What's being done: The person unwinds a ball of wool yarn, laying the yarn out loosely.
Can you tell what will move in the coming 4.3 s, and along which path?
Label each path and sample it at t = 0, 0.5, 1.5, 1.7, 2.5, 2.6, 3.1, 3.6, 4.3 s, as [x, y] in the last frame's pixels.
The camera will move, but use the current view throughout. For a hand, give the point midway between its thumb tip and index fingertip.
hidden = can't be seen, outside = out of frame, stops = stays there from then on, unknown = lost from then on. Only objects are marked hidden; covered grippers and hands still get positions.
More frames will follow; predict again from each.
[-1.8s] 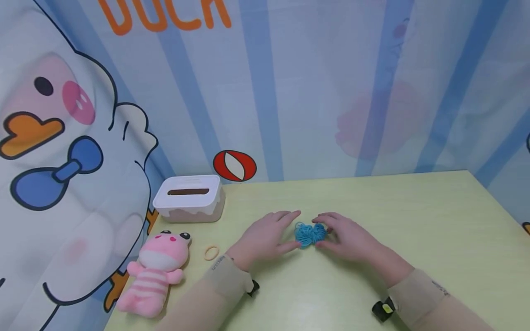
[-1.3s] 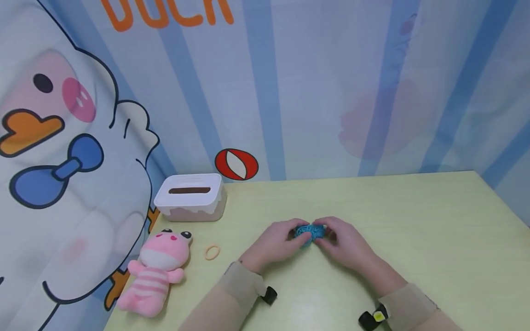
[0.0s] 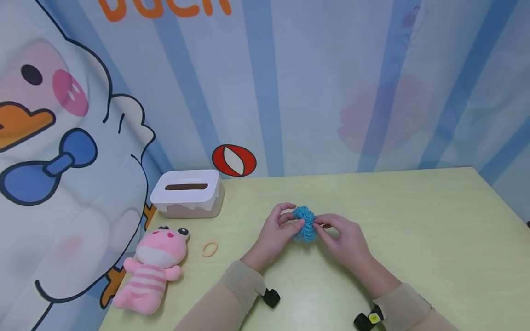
ball of blue yarn: [304, 224] [299, 229] [290, 227] [288, 228] [287, 224] [288, 223] [286, 227] [282, 225] [282, 224]
right hand: [310, 220] [311, 226] [319, 225] [321, 224] [335, 222] [336, 222] [342, 220] [347, 219] [358, 218]

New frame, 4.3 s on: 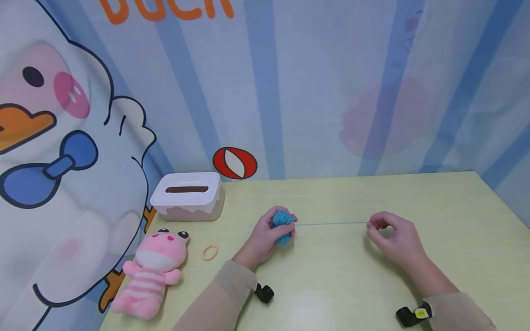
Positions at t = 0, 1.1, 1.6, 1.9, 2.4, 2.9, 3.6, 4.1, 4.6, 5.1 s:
right hand: [360, 222] [367, 218] [321, 219] [301, 225] [312, 223] [340, 211] [371, 206] [377, 207] [304, 229] [295, 233]

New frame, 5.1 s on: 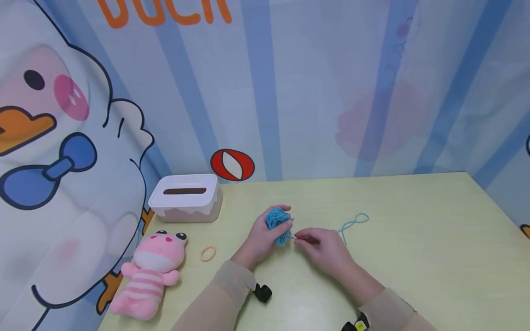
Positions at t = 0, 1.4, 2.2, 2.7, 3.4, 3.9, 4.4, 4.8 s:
right hand: [292, 233] [368, 207] [350, 211] [292, 229] [309, 218] [336, 208] [360, 204] [374, 208]

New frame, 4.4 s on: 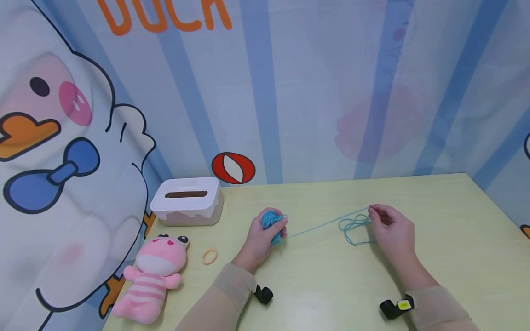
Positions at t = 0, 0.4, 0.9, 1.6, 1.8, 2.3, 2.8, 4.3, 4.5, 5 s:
right hand: [360, 206] [375, 210] [371, 211] [294, 218] [292, 223] [307, 216] [330, 211] [372, 217] [372, 210] [311, 212]

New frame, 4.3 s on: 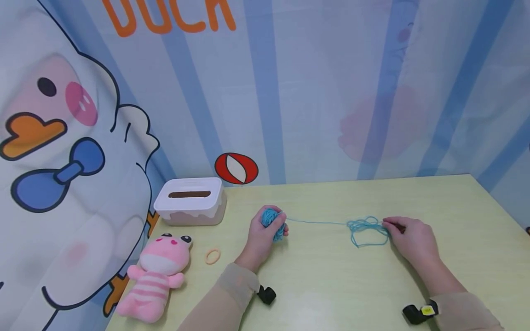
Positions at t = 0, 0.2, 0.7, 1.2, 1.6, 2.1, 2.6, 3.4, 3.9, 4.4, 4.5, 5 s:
right hand: [375, 218] [376, 211] [314, 213] [299, 221] [321, 212] [351, 208] [368, 205] [372, 213] [315, 218] [292, 228] [295, 226] [320, 217]

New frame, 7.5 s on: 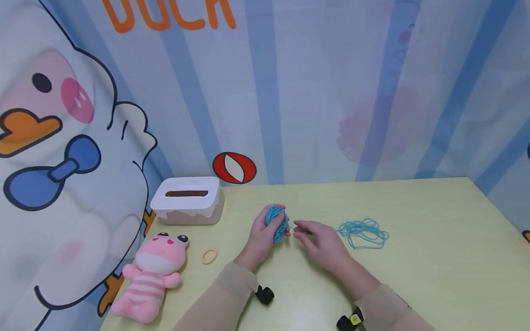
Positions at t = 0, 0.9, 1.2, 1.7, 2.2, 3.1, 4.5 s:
right hand: [292, 223] [330, 212] [349, 208] [370, 208] [371, 216] [293, 219] [367, 210]

